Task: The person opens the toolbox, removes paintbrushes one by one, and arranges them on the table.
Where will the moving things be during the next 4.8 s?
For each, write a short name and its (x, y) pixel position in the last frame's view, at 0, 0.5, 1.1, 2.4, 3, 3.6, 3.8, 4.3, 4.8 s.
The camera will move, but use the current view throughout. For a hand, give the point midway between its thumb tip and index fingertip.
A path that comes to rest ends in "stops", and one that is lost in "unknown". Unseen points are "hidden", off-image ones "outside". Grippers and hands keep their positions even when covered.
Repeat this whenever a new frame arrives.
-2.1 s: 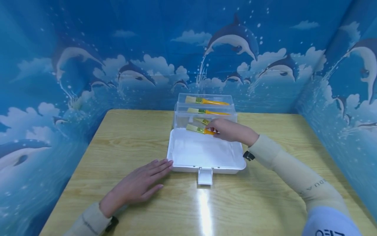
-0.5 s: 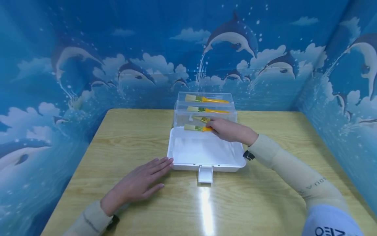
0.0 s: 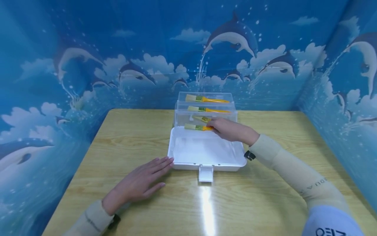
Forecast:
orange-handled paintbrush: (207, 128) (206, 128) (207, 128) (216, 125) (223, 125) (228, 127) (230, 127) (235, 126) (240, 127)
right hand: (207, 131) (208, 131) (208, 131) (218, 128) (225, 127) (230, 129) (232, 130) (236, 129) (240, 130)

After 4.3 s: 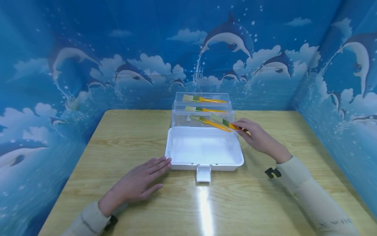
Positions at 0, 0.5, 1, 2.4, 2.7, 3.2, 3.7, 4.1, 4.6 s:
orange-handled paintbrush: (232, 126) (237, 126) (241, 129) (247, 130) (247, 129) (249, 129) (251, 127) (252, 129) (251, 131)
right hand: (233, 129) (237, 129) (240, 132) (247, 132) (247, 132) (249, 131) (251, 129) (252, 131) (252, 133)

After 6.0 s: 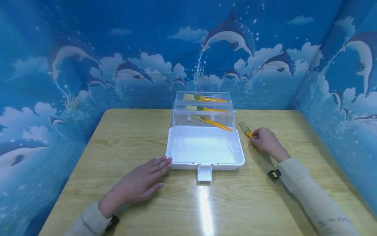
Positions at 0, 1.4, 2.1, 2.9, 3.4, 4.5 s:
right hand: (252, 138) (251, 141) (251, 140) (253, 137) (252, 135) (242, 134)

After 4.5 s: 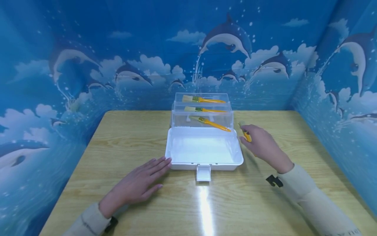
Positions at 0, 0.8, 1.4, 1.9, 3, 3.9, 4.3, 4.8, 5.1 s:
right hand: (240, 134) (230, 130) (223, 129) (219, 129) (211, 127) stops

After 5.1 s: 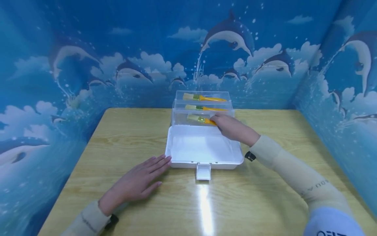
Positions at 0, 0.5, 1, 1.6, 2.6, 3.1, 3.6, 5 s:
orange-handled paintbrush: (209, 121) (211, 121) (212, 120) (216, 120) (224, 119) (229, 117) (235, 117) (244, 120)
right hand: (211, 125) (214, 123) (217, 123) (220, 123) (228, 122) (233, 121) (238, 120) (247, 123)

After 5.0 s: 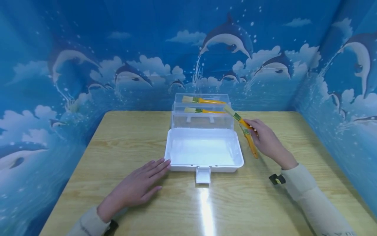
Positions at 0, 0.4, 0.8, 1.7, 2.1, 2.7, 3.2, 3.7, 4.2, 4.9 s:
orange-handled paintbrush: (243, 123) (245, 123) (247, 123) (253, 126) (255, 127) (259, 128) (260, 130) (262, 131) (263, 133) (262, 137)
right hand: (246, 125) (249, 126) (250, 127) (256, 129) (259, 130) (261, 131) (263, 133) (265, 134) (266, 136) (263, 141)

